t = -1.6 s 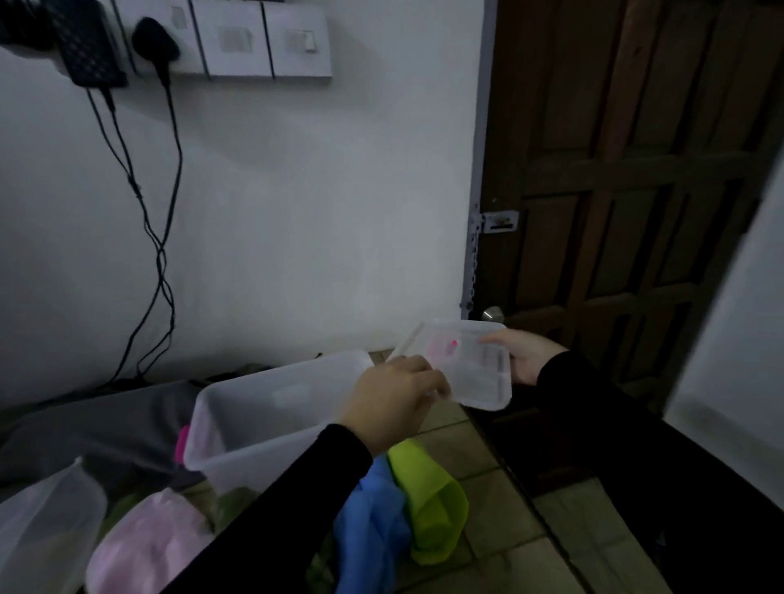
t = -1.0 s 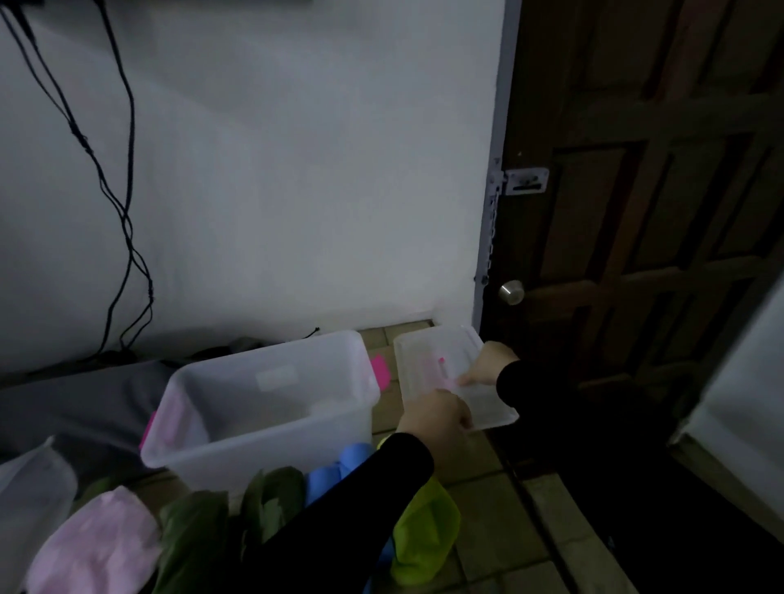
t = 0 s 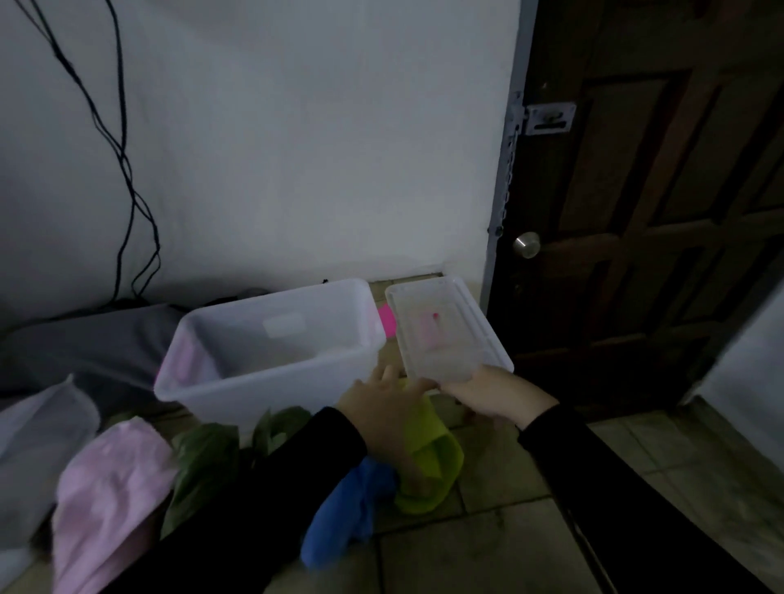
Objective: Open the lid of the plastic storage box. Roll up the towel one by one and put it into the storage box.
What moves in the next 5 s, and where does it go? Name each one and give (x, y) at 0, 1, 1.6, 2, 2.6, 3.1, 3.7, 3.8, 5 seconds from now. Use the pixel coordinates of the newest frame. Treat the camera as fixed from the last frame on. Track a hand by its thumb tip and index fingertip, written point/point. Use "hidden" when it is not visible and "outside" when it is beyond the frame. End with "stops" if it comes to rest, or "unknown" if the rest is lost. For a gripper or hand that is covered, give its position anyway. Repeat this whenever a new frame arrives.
lime green towel: (430, 456) (395, 353) (331, 326) (320, 282) (277, 289) (316, 301) (315, 320) (309, 304) (307, 303)
left hand: (429, 482)/(439, 376) (366, 434)/(370, 276) (296, 419)/(296, 283) (308, 353)/(296, 248) (304, 342)/(279, 201) (332, 351)/(316, 218) (336, 359)/(325, 232) (335, 339)/(305, 229) (303, 288)/(303, 304)
right hand: (436, 378)/(444, 392) (407, 311)/(435, 321) (377, 267)/(385, 277) (260, 286)/(263, 248) (278, 233)/(267, 271) (304, 234)/(284, 274) (306, 257)/(277, 289) (310, 250)/(272, 279) (340, 253)/(343, 284)

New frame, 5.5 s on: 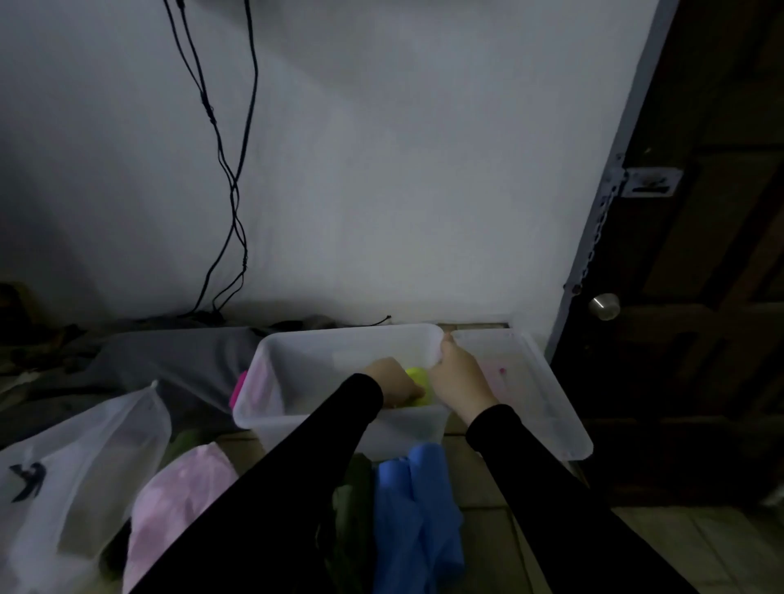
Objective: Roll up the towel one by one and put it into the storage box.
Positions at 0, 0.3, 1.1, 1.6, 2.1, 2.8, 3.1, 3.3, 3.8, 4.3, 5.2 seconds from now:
lime green towel: (416, 385) (420, 383) (367, 388) (364, 388) stops
blue towel: (437, 508) (437, 508) (437, 508) (437, 508) (450, 523) (469, 502) (473, 457) (471, 444) (443, 406) (416, 397) (368, 381)
left hand: (421, 390)/(406, 399) (422, 386)/(410, 385) (370, 397)/(361, 384) (385, 370)/(375, 351) (462, 575)/(444, 460) (488, 580)/(502, 436) (491, 526)/(502, 361) (474, 517)/(494, 351) (438, 482)/(439, 350) (439, 475)/(446, 338) (380, 466)/(379, 274)
right hand: (431, 365)/(441, 334) (432, 366)/(442, 337) (441, 367)/(449, 337) (441, 342)/(435, 323) (460, 493)/(472, 517) (460, 453)/(445, 470) (474, 359)/(444, 363) (473, 356)/(465, 384) (478, 353)/(489, 326) (423, 324)/(384, 356) (362, 286)/(347, 332)

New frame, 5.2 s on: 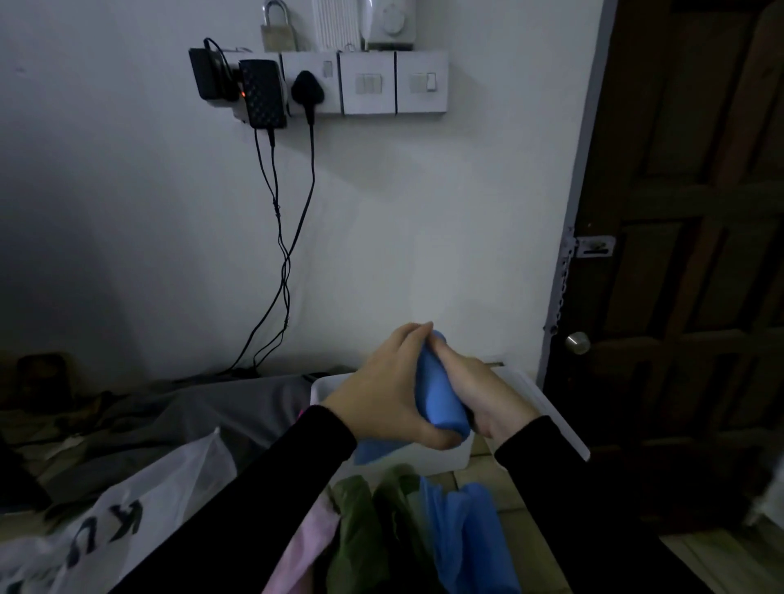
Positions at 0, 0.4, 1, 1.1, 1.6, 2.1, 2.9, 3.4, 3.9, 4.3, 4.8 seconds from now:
blue towel: (439, 389) (423, 374) (435, 349) (440, 354) (447, 369) (375, 400) (385, 416) (396, 417) stops
blue towel: (472, 536) (472, 536) (472, 536) (472, 536) (472, 536) (472, 536) (472, 536) (472, 536) (500, 530) (499, 450) (470, 395)
left hand: (464, 437)/(439, 317) (460, 416)/(416, 329) (458, 364)/(422, 311) (453, 355)/(425, 312) (441, 356)/(439, 365) (366, 390)/(359, 398) (388, 427)/(382, 418) (468, 412)/(462, 400) (521, 581)/(500, 470) (499, 507)/(486, 397) (474, 454)/(458, 361)
right hand: (424, 326)/(408, 362) (429, 326)/(403, 339) (431, 315)/(397, 331) (437, 318)/(405, 332) (425, 333)/(417, 351) (451, 396)/(455, 374) (459, 401)/(464, 367) (495, 380)/(495, 379) (486, 483)/(482, 492) (493, 403)/(502, 435) (471, 363)/(466, 358)

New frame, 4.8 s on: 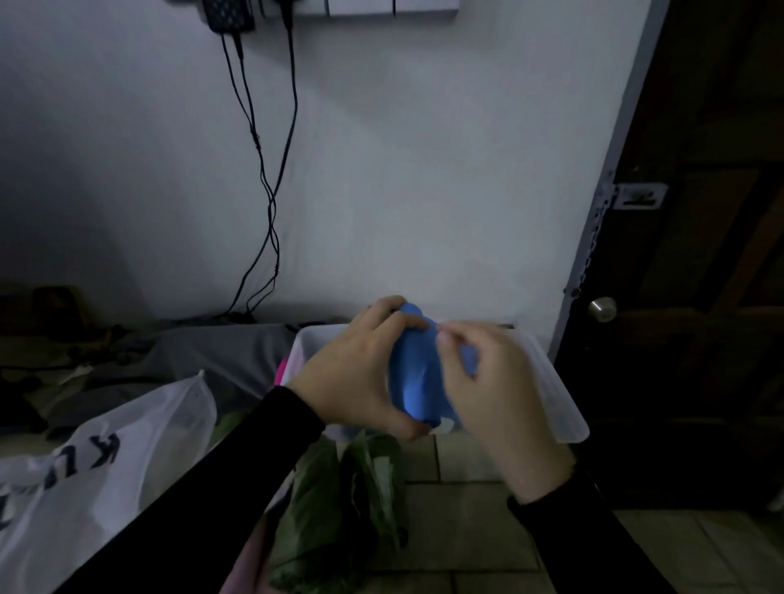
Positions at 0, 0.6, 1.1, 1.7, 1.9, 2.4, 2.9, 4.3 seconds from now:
blue towel: (423, 367) (437, 332) (443, 330) (449, 329) (450, 335) (451, 316) (404, 343) (412, 373)
left hand: (430, 430)/(430, 324) (463, 374)/(438, 274) (470, 360)/(437, 281) (472, 357)/(441, 279) (477, 384)/(451, 262) (448, 312)/(447, 311) (410, 335)/(398, 359) (417, 342)/(412, 344)
right hand: (440, 328)/(439, 321) (436, 285)/(413, 302) (437, 289)/(415, 309) (443, 295)/(418, 311) (430, 298)/(413, 313) (437, 294)/(434, 302) (438, 331)/(451, 317) (446, 338)/(449, 307)

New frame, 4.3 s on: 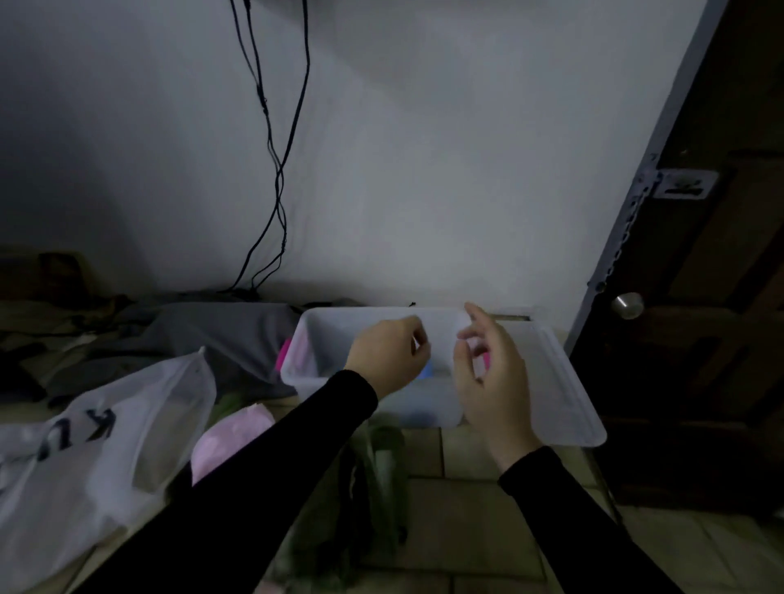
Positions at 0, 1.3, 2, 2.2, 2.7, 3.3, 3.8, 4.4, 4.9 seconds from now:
dark green towel: (380, 484) (438, 434) (440, 380) (427, 366) (423, 361) (408, 298) (404, 312) (425, 327) (446, 323)
left hand: (426, 342)/(420, 343) (425, 490)/(455, 339) (397, 439)/(405, 323) (382, 428)/(390, 325) (418, 425)/(423, 312) (417, 388)/(440, 264) (423, 350)/(399, 235) (450, 363)/(402, 259) (443, 310)/(440, 310)
right hand: (458, 341)/(463, 307) (440, 343)/(425, 368) (446, 339)/(460, 359) (445, 332)/(458, 345) (448, 342)/(444, 352) (400, 291)/(394, 300) (413, 268)/(375, 290) (429, 281)/(385, 300) (435, 296)/(440, 299)

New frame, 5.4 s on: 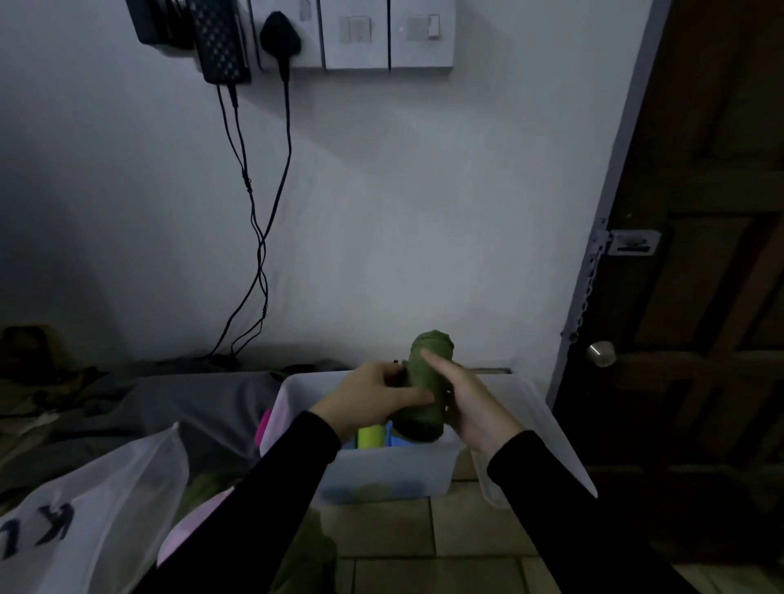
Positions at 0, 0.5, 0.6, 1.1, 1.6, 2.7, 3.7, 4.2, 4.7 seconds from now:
dark green towel: (424, 386) (425, 415) (431, 413) (435, 414) (433, 420) (394, 444) (394, 444) (394, 444) hidden
dark green towel: (309, 557) (309, 557) hidden hidden hidden outside (365, 424) (352, 383) (317, 410)
left hand: (434, 393)/(429, 385) (433, 406)/(418, 424) (437, 411)/(426, 427) (440, 416)/(428, 415) (438, 428)/(424, 416) outside/(322, 508) (282, 552)/(275, 393) (276, 490)/(259, 342) (263, 499)/(260, 348)
right hand: (418, 351)/(412, 361) (449, 392)/(452, 368) (452, 395)/(452, 370) (454, 395)/(453, 374) (454, 394)/(451, 376) (301, 529)/(312, 560) (372, 377)/(378, 392) (376, 351)/(421, 333) (253, 371)/(243, 408)

